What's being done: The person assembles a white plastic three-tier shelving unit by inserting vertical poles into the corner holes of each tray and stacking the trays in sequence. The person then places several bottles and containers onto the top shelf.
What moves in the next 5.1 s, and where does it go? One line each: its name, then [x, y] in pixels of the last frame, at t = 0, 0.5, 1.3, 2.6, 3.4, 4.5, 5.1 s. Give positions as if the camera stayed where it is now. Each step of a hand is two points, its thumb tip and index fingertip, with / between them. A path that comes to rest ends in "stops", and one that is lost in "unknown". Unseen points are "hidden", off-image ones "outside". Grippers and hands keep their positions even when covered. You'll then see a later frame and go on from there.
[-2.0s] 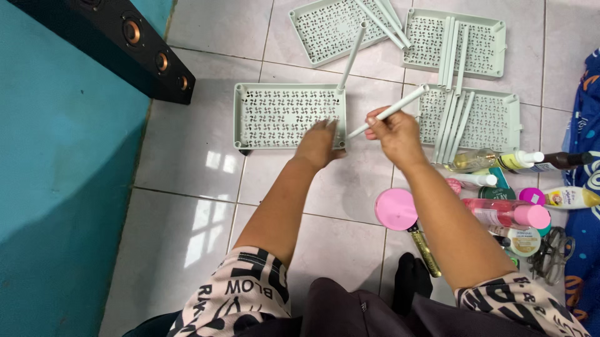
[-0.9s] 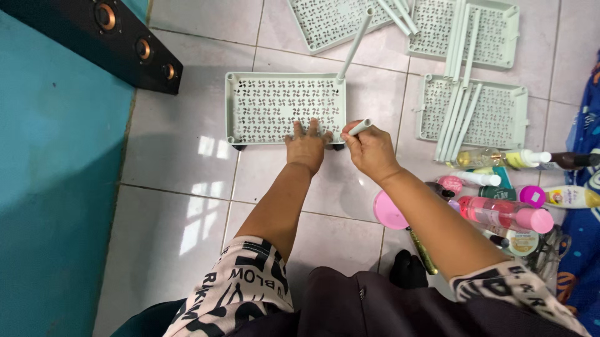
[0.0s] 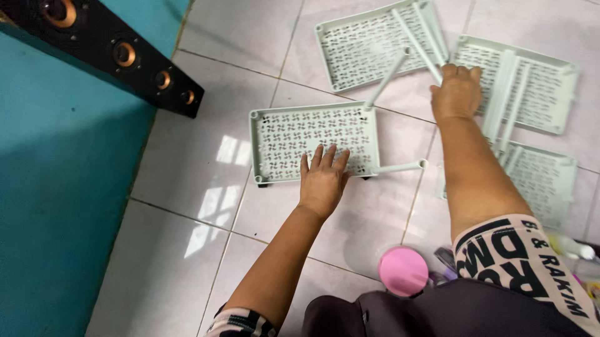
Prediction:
white perforated tray with black wheels: [314, 142] [315, 147] [283, 199] [327, 163] [333, 162] [332, 144] [327, 162]
white plastic pole: [417, 46] [495, 47] [366, 156] [247, 138] [255, 118] stops
white plastic pole: [429, 34] [429, 34] [429, 34] [429, 34] [429, 34] [458, 25] [374, 142]
left hand: [347, 175]/[346, 152] [337, 159]/[334, 138] [331, 179]/[326, 153] [294, 174]/[267, 145] [298, 167]/[280, 148] [327, 170]/[326, 149] [337, 173]/[337, 152]
right hand: [435, 92]/[445, 76] [521, 62]/[523, 47] [320, 166]/[320, 158] [250, 142]/[253, 141] [338, 193]/[341, 183] [473, 62]/[479, 55] [394, 129]/[388, 127]

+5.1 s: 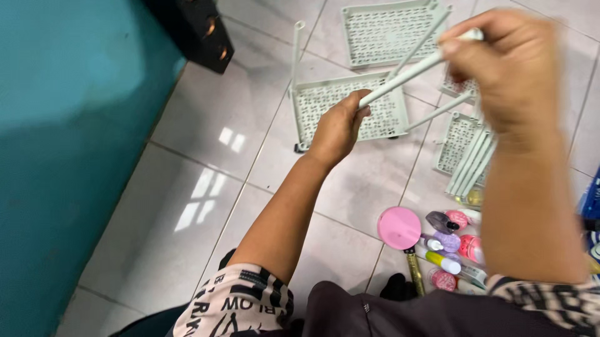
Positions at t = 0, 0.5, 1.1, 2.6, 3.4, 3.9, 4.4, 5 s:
white perforated tray: [394, 34] [394, 34] [394, 34] [394, 34] [413, 30] outside outside [382, 49]
white plastic pole: [419, 69] [334, 121] [329, 130] [291, 112] [288, 117] stops
left hand: [367, 111]/[370, 92] [295, 124]/[285, 114] [318, 132]/[309, 130] [288, 117]/[282, 111] [250, 104]/[246, 101] [247, 94]/[242, 89] outside [293, 52]/[282, 28]
right hand: [450, 46]/[446, 43] [317, 129]/[318, 131] [315, 137]/[317, 136] [364, 174]/[368, 178] [420, 65]/[420, 63] [472, 27]/[463, 30] [505, 47]/[494, 51] [489, 80]/[488, 65]

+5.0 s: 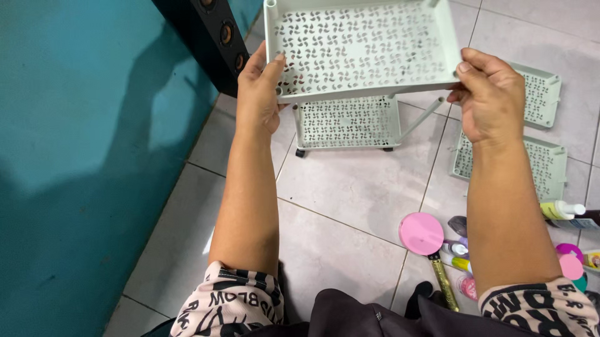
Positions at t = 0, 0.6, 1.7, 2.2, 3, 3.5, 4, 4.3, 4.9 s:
white perforated tray: [358, 49] [367, 60] [368, 65] [369, 65] [366, 62] [363, 56] [359, 56] [356, 62] [377, 48]
white plastic pole: [421, 120] [421, 120] [421, 120] [421, 120] [421, 120] [405, 122] [403, 122] [411, 126] [411, 126]
left hand: [281, 60]/[272, 43] [278, 62]/[285, 55] [285, 69]/[287, 60] [284, 68]/[288, 58] [280, 56]/[253, 39] [404, 101]/[424, 86] [398, 104]/[419, 92] [397, 110]/[412, 103] [406, 82]/[409, 56]
right hand: [462, 64]/[461, 52] [454, 80]/[454, 69] [455, 82]/[454, 71] [456, 87]/[457, 72] [459, 85]/[445, 74] [415, 107]/[433, 84] [413, 107]/[428, 84] [435, 85]/[431, 70] [485, 64]/[478, 64]

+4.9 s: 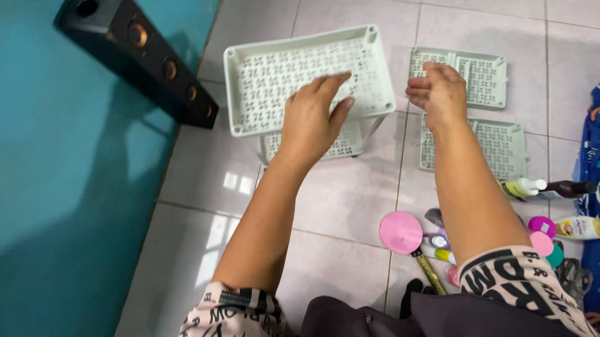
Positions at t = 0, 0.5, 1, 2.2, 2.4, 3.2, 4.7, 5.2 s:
white perforated tray with black wheels: [328, 143] [328, 143] [328, 143] [328, 143] [314, 170] [298, 170] [308, 147] [322, 147]
white perforated tray: [307, 81] [295, 79] [265, 118] [254, 123] [255, 125] [340, 99] [352, 95] [350, 73]
left hand: [347, 103]/[346, 78] [346, 117]/[351, 106] [356, 75]/[359, 61] [341, 103]/[335, 103] [339, 87]/[334, 75] [290, 118]/[295, 115] [307, 83]/[288, 52] [381, 114]/[367, 102]
right hand: [427, 67]/[422, 66] [361, 52]/[354, 36] [332, 111]/[327, 103] [337, 116]/[326, 111] [329, 124]/[326, 107] [299, 56]/[303, 38] [428, 57]/[438, 42] [445, 125]/[450, 128]

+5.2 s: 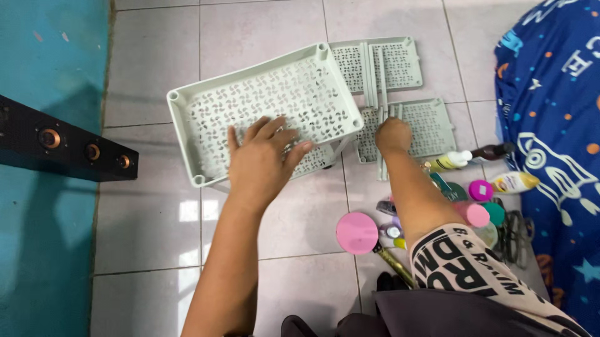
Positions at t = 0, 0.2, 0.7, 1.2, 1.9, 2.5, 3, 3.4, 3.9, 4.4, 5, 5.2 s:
white perforated tray: [264, 112] [259, 115] [254, 111] [244, 124] [242, 138] [241, 133] [241, 131] [239, 129] [235, 124] [229, 107] [232, 130] [238, 140]
white plastic pole: [372, 76] [372, 76] [368, 61] [405, 53] [371, 170] [334, 153] [328, 136] [339, 120] [326, 142] stops
white plastic pole: [367, 74] [367, 74] [367, 74] [367, 74] hidden hidden hidden hidden hidden [376, 73] [384, 22] [360, 19]
left hand: [309, 149]/[293, 136] [299, 146]/[285, 138] [293, 150]/[277, 140] [280, 150]/[269, 142] [330, 168]/[334, 149] [323, 163]/[327, 149] [323, 164]/[324, 149] [322, 163]/[326, 147] [314, 158]/[313, 146] [305, 149]/[304, 137] [307, 176]/[310, 159] [290, 173]/[309, 146]
right hand: [381, 125]/[387, 126] [373, 103]/[373, 105] [362, 96]/[366, 87] [439, 11]/[437, 17] [395, 66]/[393, 84] [337, 66]/[338, 84] [333, 72]/[334, 90] [350, 79]/[344, 96] [394, 68]/[361, 58] [371, 105]/[378, 100] [350, 65]/[350, 58] [327, 72]/[327, 66]

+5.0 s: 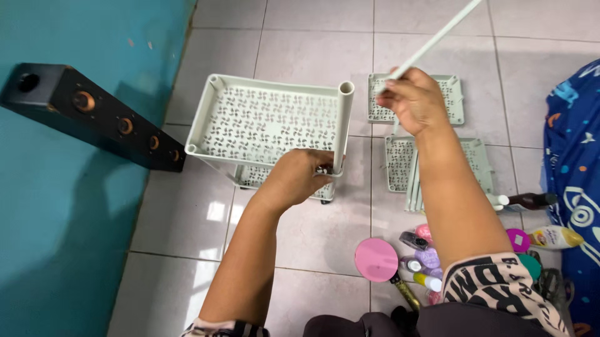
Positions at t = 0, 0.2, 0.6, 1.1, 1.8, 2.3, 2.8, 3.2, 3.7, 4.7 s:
white perforated tray with black wheels: [272, 180] [272, 180] [272, 180] [272, 180] [272, 180] [272, 180] [272, 180] [292, 190] [312, 171] [314, 172]
white perforated tray: [267, 125] [272, 135] [273, 131] [271, 134] [270, 127] [273, 127] [276, 139] [288, 137] [311, 114] [325, 106]
white plastic pole: [431, 43] [406, 38] [377, 37] [367, 44] [358, 46] stops
white plastic pole: [415, 102] [415, 102] [415, 102] [415, 102] [415, 102] [415, 102] [413, 84] [450, 77] [483, 97] [308, 103]
left hand: [329, 180]/[335, 164] [314, 174]/[335, 151] [340, 120]/[349, 91] [338, 124]/[346, 96] [339, 119]/[342, 90] [332, 110]/[327, 76] [238, 125]/[217, 103] [221, 145]/[220, 136] [254, 136]/[260, 129] [281, 141]/[294, 146]
right hand: [391, 81]/[392, 74] [366, 85]/[367, 79] [352, 96]/[354, 87] [347, 68]/[348, 66] [420, 58]/[405, 45] [385, 132]/[384, 126] [406, 118]/[416, 101] [421, 133]/[424, 119] [415, 153]/[418, 146] [285, 168]/[286, 158]

